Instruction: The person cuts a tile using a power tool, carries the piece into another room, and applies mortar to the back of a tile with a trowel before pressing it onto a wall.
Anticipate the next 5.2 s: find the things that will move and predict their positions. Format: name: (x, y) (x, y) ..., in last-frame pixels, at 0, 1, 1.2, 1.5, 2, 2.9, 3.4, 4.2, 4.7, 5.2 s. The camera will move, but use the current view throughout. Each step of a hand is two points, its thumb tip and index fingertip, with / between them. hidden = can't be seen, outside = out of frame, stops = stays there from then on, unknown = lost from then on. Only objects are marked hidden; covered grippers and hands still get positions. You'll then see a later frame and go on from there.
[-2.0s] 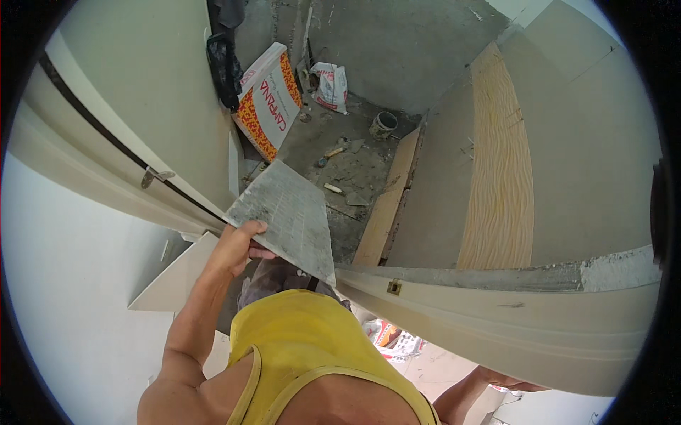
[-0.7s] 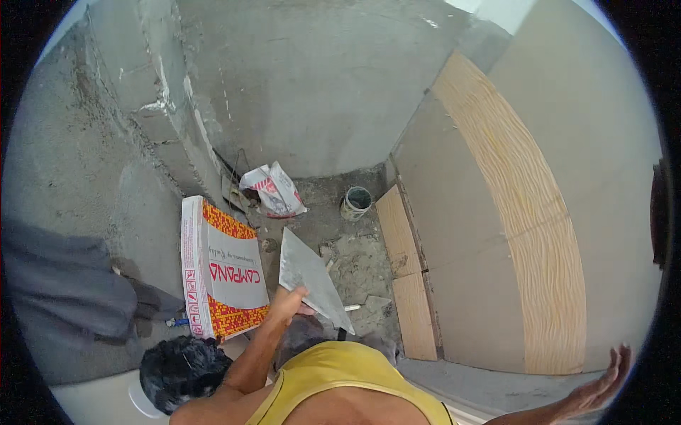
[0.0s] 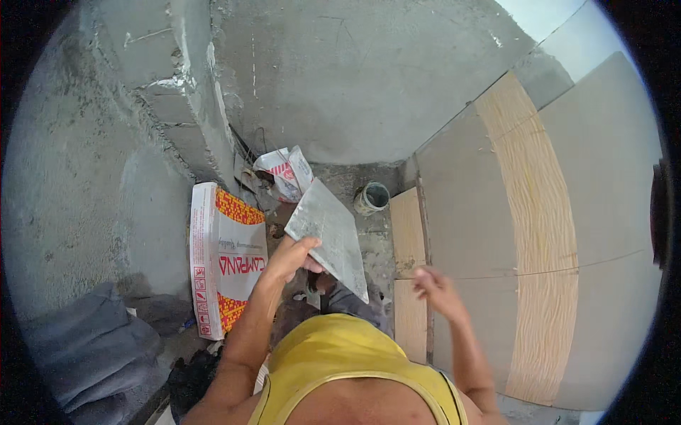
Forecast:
large beige tile with gray gridded back: (330, 234) (341, 186) (340, 180) (331, 180) (345, 175) (349, 173) (340, 173) (346, 172) (350, 174) (344, 174)
large trowel with blue-banded wooden handle: (338, 253) (338, 253) (338, 253) (338, 253) (338, 253) (353, 255) (334, 205) (357, 171) (373, 171) (371, 165)
left hand: (319, 239)/(318, 226) (348, 158)/(338, 160) (348, 156)/(338, 157) (338, 149)/(332, 150) (348, 145)/(341, 145) (352, 144)/(347, 149) (337, 139)/(339, 149) (353, 149)/(349, 152) (350, 148)/(348, 154) (344, 147)/(341, 150)
right hand: (420, 273)/(415, 278) (335, 214)/(326, 221) (332, 204)/(322, 210) (318, 197)/(308, 202) (321, 264)/(320, 268) (343, 256)/(346, 263) (329, 215)/(339, 210) (354, 177)/(355, 184) (361, 174)/(359, 183) (363, 169)/(361, 177)

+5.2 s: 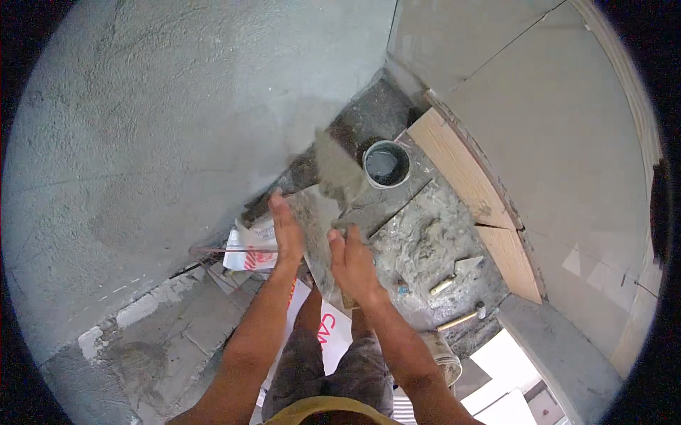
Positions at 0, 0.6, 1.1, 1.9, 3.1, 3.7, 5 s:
large beige tile with gray gridded back: (316, 232) (326, 230) (325, 242) (319, 241) (314, 236) (298, 233) (297, 232)
large trowel with blue-banded wooden handle: (342, 183) (358, 202) (329, 201) (319, 197) (325, 199) (321, 219) (343, 257)
left hand: (277, 202)/(282, 189) (288, 196)/(296, 190) (283, 201)/(297, 189) (278, 206)/(299, 201) (283, 223)/(294, 219) (262, 232)/(266, 231) (246, 235)/(248, 233)
right hand: (331, 235)/(343, 232) (367, 241)/(383, 234) (348, 240)/(360, 242) (338, 243)/(354, 234) (337, 243)/(350, 239) (336, 248)/(348, 238) (358, 279)/(368, 272)

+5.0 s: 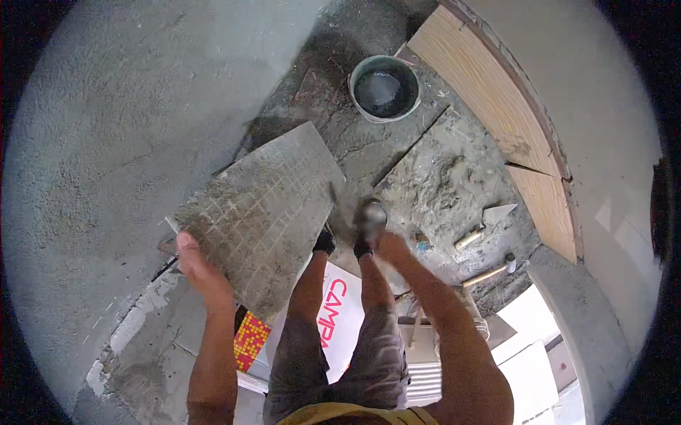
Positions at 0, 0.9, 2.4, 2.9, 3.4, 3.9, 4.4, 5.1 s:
large beige tile with gray gridded back: (261, 212) (293, 218) (289, 212) (271, 213) (279, 208) (274, 212) (264, 205) (270, 208)
large trowel with blue-banded wooden handle: (347, 215) (381, 282) (388, 222) (340, 240) (424, 180) (356, 229) (359, 217) (369, 221)
left hand: (184, 239)/(196, 228) (225, 199)/(225, 173) (208, 208)/(201, 198) (205, 212)/(199, 199) (203, 216)/(195, 203) (205, 209)/(194, 198) (198, 210)/(191, 197) (195, 216)/(188, 203)
right hand: (368, 243)/(380, 231) (394, 343)/(408, 305) (402, 306)/(422, 276) (407, 294)/(425, 264) (409, 290)/(428, 262) (410, 279)/(429, 258) (411, 284)/(427, 258) (421, 278)/(439, 259)

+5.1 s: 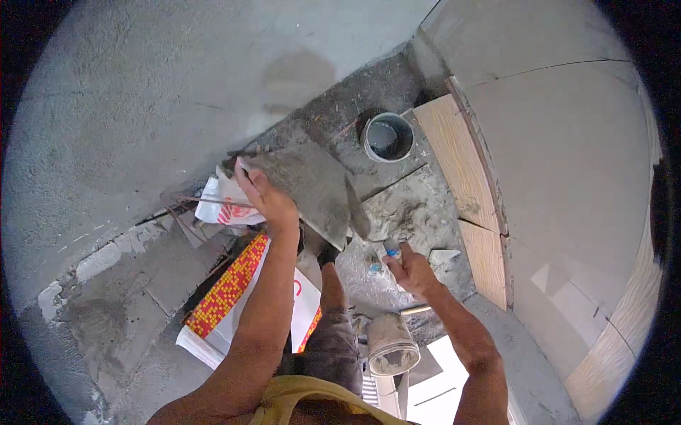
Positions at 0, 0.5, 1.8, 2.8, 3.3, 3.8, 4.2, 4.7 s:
large beige tile with gray gridded back: (306, 186) (306, 188) (304, 190) (326, 195) (327, 177) (316, 158) (288, 147) (319, 185)
large trowel with blue-banded wooden handle: (360, 218) (361, 218) (316, 206) (391, 205) stops
left hand: (251, 172)/(237, 162) (248, 174)/(236, 163) (243, 180)/(247, 162) (282, 196)/(280, 187) (292, 148)/(292, 146) (266, 117)/(270, 119) (221, 132)/(218, 126) (255, 183)/(258, 171)
right hand: (388, 263)/(401, 254) (385, 246)/(398, 236) (357, 241)/(372, 229) (382, 242)/(391, 243) (355, 337)/(351, 336) (387, 351)/(382, 350) (380, 330)/(378, 328) (376, 356)/(379, 354)

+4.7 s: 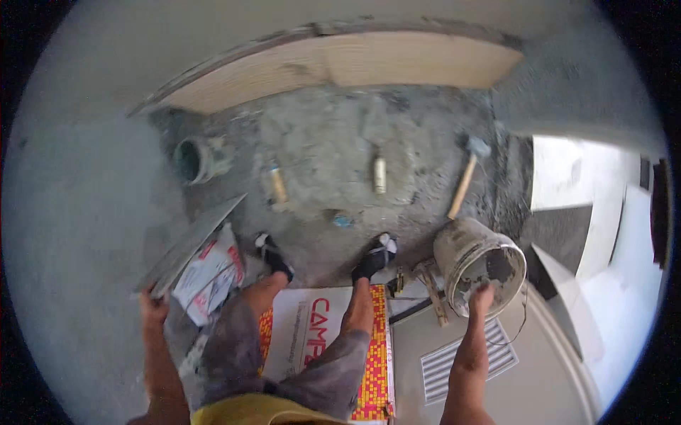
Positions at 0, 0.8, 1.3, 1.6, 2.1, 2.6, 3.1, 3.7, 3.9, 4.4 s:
large beige tile with gray gridded back: (191, 244) (82, 350) (67, 346) (57, 324) hidden hidden (66, 379) (80, 326) (32, 314) hidden
left hand: (143, 294)/(143, 287) (91, 414)/(92, 393) (92, 420)/(81, 386) (101, 411)/(82, 386) (64, 306)/(70, 266) unknown
right hand: (467, 282)/(471, 274) (256, 235)/(258, 240) (131, 141)/(143, 93) unknown

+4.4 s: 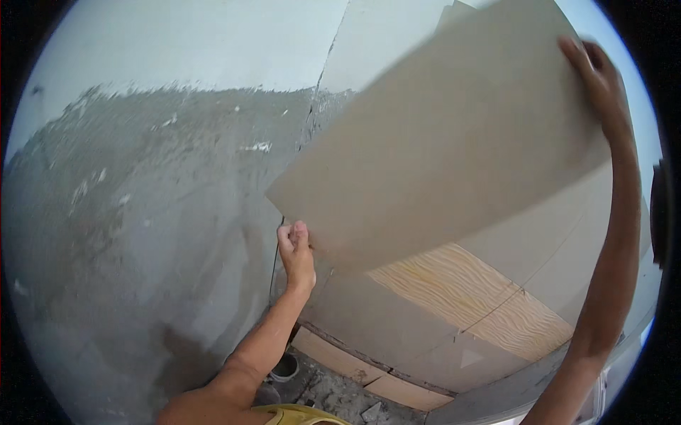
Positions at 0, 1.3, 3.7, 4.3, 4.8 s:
large beige tile with gray gridded back: (447, 149) (358, 98) (364, 93) stops
left hand: (301, 225)/(299, 232) (334, 170)/(326, 174) stops
right hand: (565, 53)/(573, 53) outside outside outside outside

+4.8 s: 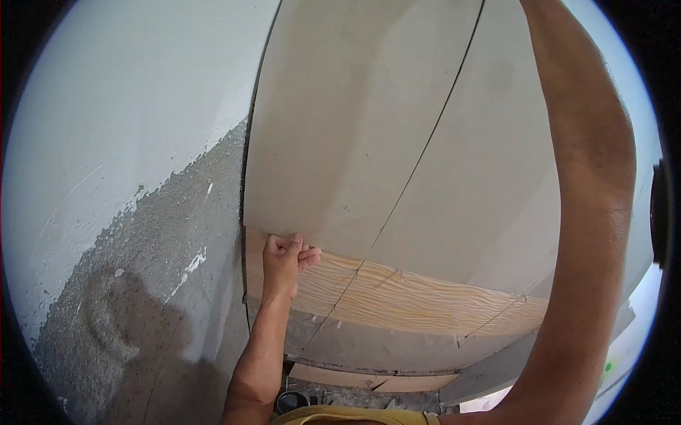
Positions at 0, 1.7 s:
large beige tile with gray gridded back: (346, 122) (395, 178)
left hand: (297, 235)/(295, 243) (264, 257)/(263, 259)

